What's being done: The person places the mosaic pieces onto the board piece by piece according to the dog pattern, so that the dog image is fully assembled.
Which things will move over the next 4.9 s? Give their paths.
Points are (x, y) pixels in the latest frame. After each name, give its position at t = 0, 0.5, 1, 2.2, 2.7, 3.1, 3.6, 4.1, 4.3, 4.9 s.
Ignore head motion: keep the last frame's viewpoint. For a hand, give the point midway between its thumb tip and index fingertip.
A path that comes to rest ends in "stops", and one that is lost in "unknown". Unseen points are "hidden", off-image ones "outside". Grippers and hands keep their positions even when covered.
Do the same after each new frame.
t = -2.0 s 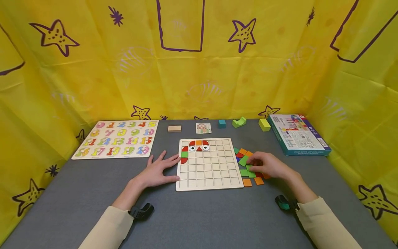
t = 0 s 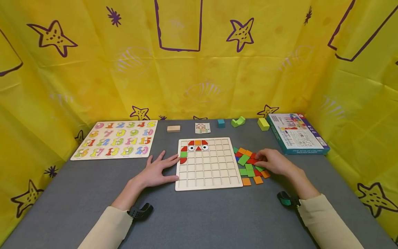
red quarter-circle mosaic tile: (255, 158) (255, 158) (255, 157) (229, 151) (217, 151) (211, 152) (207, 153) stops
right hand: (254, 164) (254, 163) (253, 160) (226, 150) (213, 149) (206, 149) (201, 152) stops

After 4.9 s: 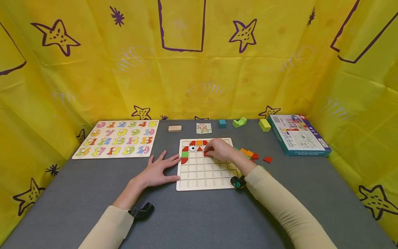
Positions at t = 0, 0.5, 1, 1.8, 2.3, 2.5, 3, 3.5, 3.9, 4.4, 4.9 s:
red quarter-circle mosaic tile: (251, 162) (251, 162) (251, 162) (251, 162) (251, 162) (251, 162) (251, 162) (251, 159) (240, 156) (222, 157) (209, 159)
right hand: (203, 155) (204, 153) (218, 147) (245, 153) (249, 163) (249, 164) (250, 164) (248, 161) (238, 159) (219, 159) (208, 160)

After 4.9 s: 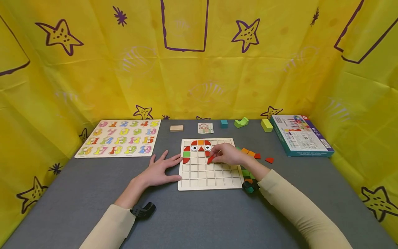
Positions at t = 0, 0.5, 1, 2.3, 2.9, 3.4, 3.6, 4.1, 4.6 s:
red quarter-circle mosaic tile: (257, 156) (257, 156) (257, 156) (257, 156) (257, 156) (258, 155) (258, 153) (241, 150) (211, 148)
right hand: (210, 160) (209, 162) (208, 160) (237, 149) (255, 153) (257, 158) (256, 156) (239, 149) (209, 148)

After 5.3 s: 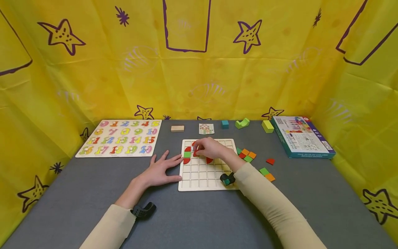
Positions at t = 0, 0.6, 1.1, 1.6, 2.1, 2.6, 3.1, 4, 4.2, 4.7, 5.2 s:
right hand: (193, 154) (191, 156) (190, 157) (191, 157) (196, 153) (219, 149) (238, 152) (239, 157) stops

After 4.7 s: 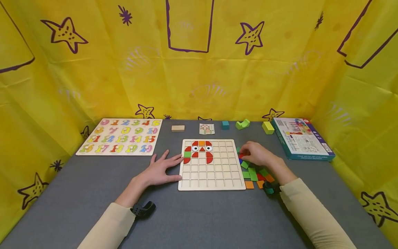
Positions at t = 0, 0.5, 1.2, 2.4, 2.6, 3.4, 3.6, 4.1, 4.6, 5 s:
red quarter-circle mosaic tile: (241, 156) (241, 156) (221, 154) (195, 160) stops
right hand: (239, 158) (238, 156) (219, 154) (192, 161) (192, 161) (192, 163) (193, 162) (208, 159) (231, 154) (245, 152)

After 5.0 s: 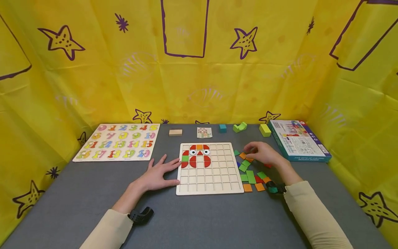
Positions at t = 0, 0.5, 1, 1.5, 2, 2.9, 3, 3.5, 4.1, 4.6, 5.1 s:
orange square mosaic tile: (249, 159) (249, 158) (250, 158) (239, 155) (214, 158) (200, 163) stops
right hand: (243, 155) (247, 159) (247, 159) (235, 155) (211, 158) (196, 164) (196, 164) (201, 161) (225, 159) (239, 155) (242, 158)

